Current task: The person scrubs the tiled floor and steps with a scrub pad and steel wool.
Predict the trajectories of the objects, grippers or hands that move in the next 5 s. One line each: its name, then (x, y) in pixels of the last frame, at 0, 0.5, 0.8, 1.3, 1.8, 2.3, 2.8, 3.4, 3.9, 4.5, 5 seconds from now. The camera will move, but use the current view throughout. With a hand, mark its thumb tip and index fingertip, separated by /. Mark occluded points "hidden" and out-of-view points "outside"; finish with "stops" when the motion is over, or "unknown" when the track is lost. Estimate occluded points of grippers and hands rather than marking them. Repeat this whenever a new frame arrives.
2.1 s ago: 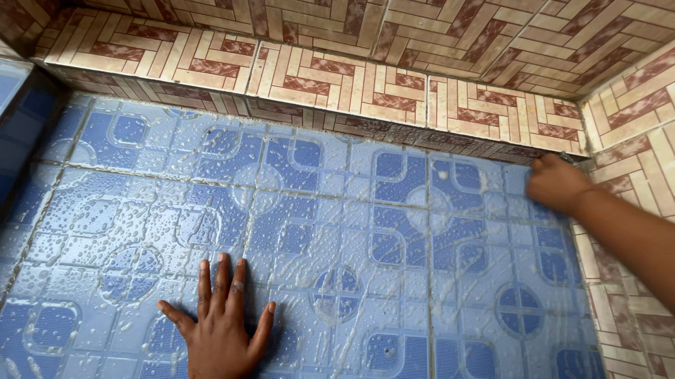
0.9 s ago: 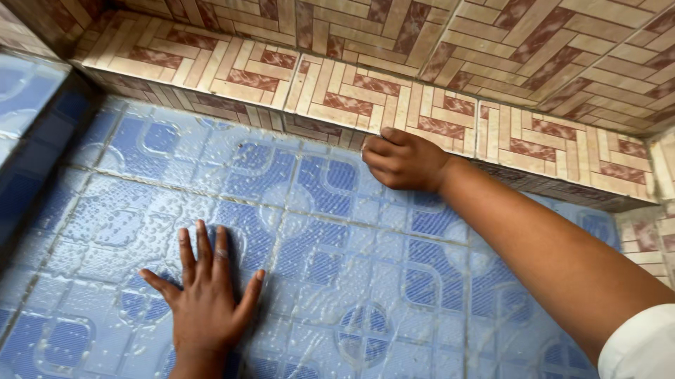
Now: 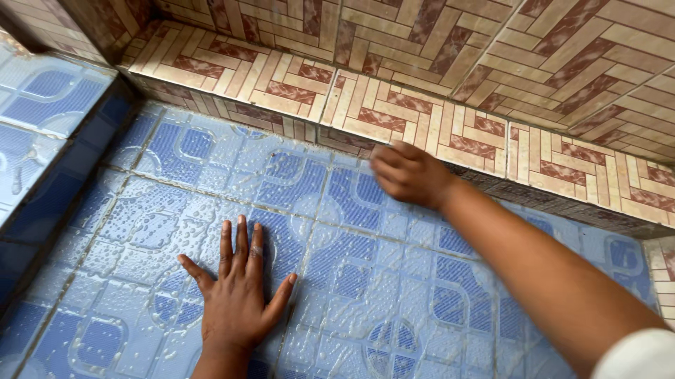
steel wool scrubber: (377, 153) (389, 154) (325, 132) (344, 142) (262, 117) (225, 104) (259, 93) (173, 95) outside outside outside
left hand: (289, 273)/(253, 224) (288, 268)/(252, 220) (290, 266)/(253, 218) (244, 224)/(202, 184) (240, 219)/(198, 181) (220, 202)/(173, 170) (202, 198)/(158, 169) (77, 217)/(4, 181) outside outside outside
right hand: (383, 171)/(383, 167) (399, 171)/(398, 167) (336, 153)/(337, 150) (346, 157)/(342, 155) (270, 131)/(273, 131) (235, 113)/(235, 111) (285, 97)/(262, 79) (180, 100)/(162, 88) outside outside outside

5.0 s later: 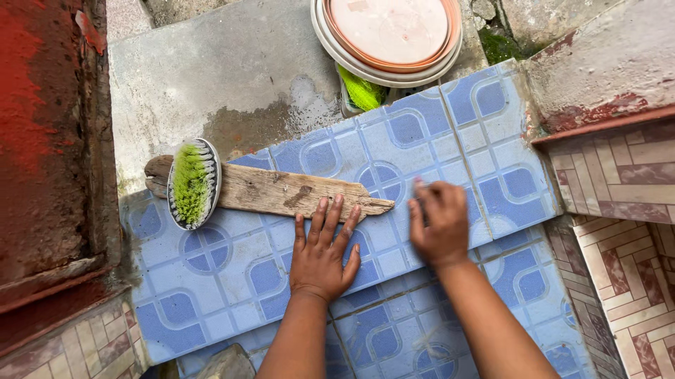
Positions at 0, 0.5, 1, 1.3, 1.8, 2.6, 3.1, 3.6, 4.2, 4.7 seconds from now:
steel wool scrubber: (420, 188) (431, 162) (443, 139) (434, 134) (393, 135) (414, 102) (485, 85) (405, 128) (397, 199) (292, 255)
flat wooden paddle: (269, 192) (267, 191) (264, 191) (260, 191) (255, 190) (258, 187) (258, 182) (254, 181) (258, 177) (277, 175)
left hand: (356, 247)/(357, 207) (352, 246)/(354, 208) (351, 247)/(352, 209) (349, 245)/(350, 207) (346, 247)/(346, 208) (346, 248)/(348, 210) (344, 246)/(346, 207) (342, 243)/(342, 203) (346, 236)/(341, 195) (218, 274)/(196, 238)
right hand: (422, 199)/(428, 183) (437, 183)/(426, 155) (446, 162)/(436, 136) (441, 152)/(426, 133) (414, 153)/(390, 136) (421, 127)/(404, 101) (487, 105)/(469, 84) (425, 156)/(403, 129) (414, 235)/(397, 202) (320, 280)/(298, 253)

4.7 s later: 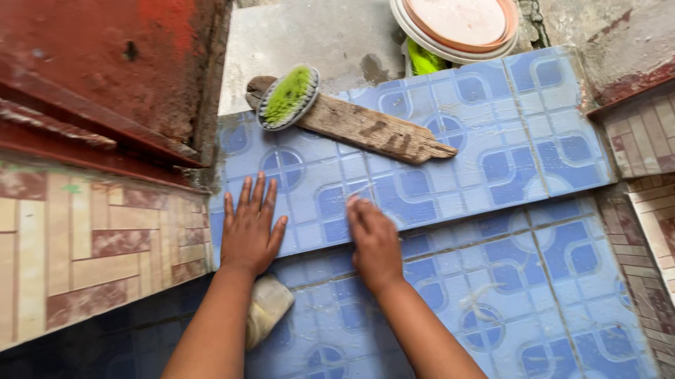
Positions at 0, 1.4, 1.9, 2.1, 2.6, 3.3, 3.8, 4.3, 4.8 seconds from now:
steel wool scrubber: (354, 201) (372, 161) (382, 141) (373, 121) (338, 113) (405, 95) (452, 123) (283, 120) (245, 165)
flat wooden paddle: (351, 123) (352, 121) (357, 108) (349, 93) (312, 88) stops
left hand: (284, 215)/(269, 178) (267, 221)/(254, 175) (278, 217)/(263, 174) (279, 217)/(261, 174) (277, 217)/(260, 171) (278, 218)/(259, 172) (270, 217)/(252, 171) (272, 225)/(239, 172) (283, 245)/(224, 173)
right hand: (377, 230)/(362, 197) (378, 184)/(366, 157) (384, 167)/(378, 136) (374, 150)/(369, 118) (344, 140)/(337, 108) (403, 111)/(401, 101) (453, 143)/(443, 122) (292, 137)/(279, 119) (244, 189)/(232, 177)

